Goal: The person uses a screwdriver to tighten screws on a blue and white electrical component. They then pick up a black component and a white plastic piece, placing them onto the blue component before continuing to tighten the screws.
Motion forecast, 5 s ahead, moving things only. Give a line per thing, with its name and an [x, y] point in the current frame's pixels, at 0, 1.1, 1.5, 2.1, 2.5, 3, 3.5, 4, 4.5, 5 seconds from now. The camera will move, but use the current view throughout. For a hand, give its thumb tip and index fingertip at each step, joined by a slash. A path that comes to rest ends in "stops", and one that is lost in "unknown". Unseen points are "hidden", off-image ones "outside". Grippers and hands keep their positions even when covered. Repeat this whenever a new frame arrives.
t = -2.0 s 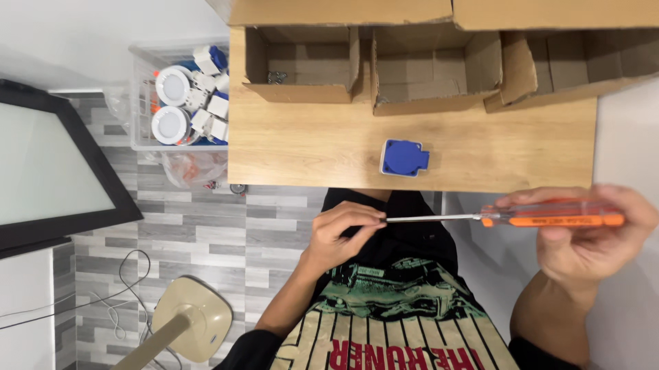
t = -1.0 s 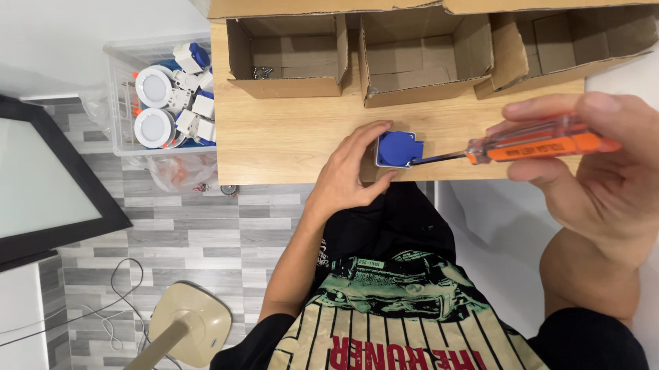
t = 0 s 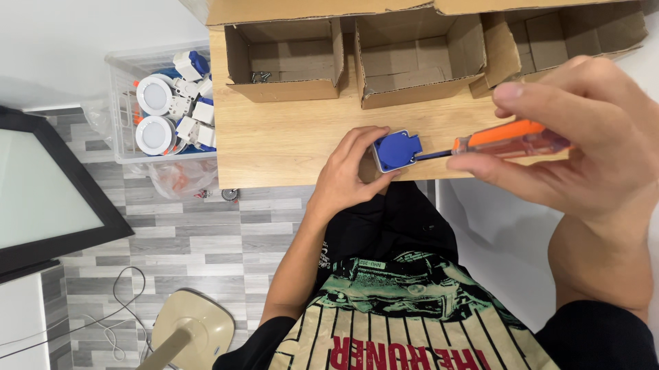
orange-handled screwdriver: [489, 143] [490, 151] [490, 151] [487, 154] [478, 154] [483, 160] [480, 161] [473, 163] [476, 160] [463, 150]
right hand: [456, 161]/[505, 95] [506, 162]/[495, 97] [456, 168]/[500, 106] [474, 175]/[486, 106] [440, 184]/[483, 114] [448, 191]/[474, 116] [486, 175]/[460, 128] [411, 179]/[476, 129] [471, 181]/[466, 131] [430, 171]/[457, 116]

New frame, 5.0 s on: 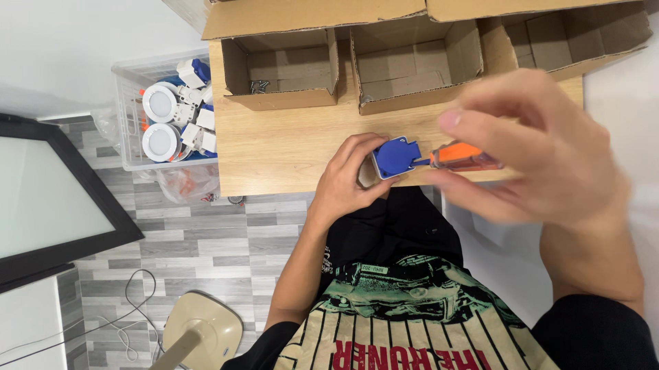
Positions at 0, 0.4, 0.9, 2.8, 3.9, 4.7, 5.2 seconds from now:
orange-handled screwdriver: [456, 155] [456, 158] [463, 157] [483, 117] [368, 120] [407, 72] [473, 177]
blue and white electrical socket: [394, 158] [395, 158] [393, 158] [393, 156] [386, 148] [400, 154] [400, 154]
small metal screw: hidden hidden hidden hidden hidden [269, 57] [312, 171]
left hand: [396, 177]/[387, 140] [397, 177]/[387, 140] [397, 177]/[387, 141] [400, 176]/[374, 143] [384, 150]/[378, 132] [380, 178]/[357, 135] [318, 192]/[306, 173]
right hand: [424, 176]/[448, 122] [445, 174]/[448, 131] [409, 159]/[461, 122] [522, 154]/[510, 144] [407, 127]/[384, 114] [448, 89]/[487, 59] [532, 191]/[569, 170]

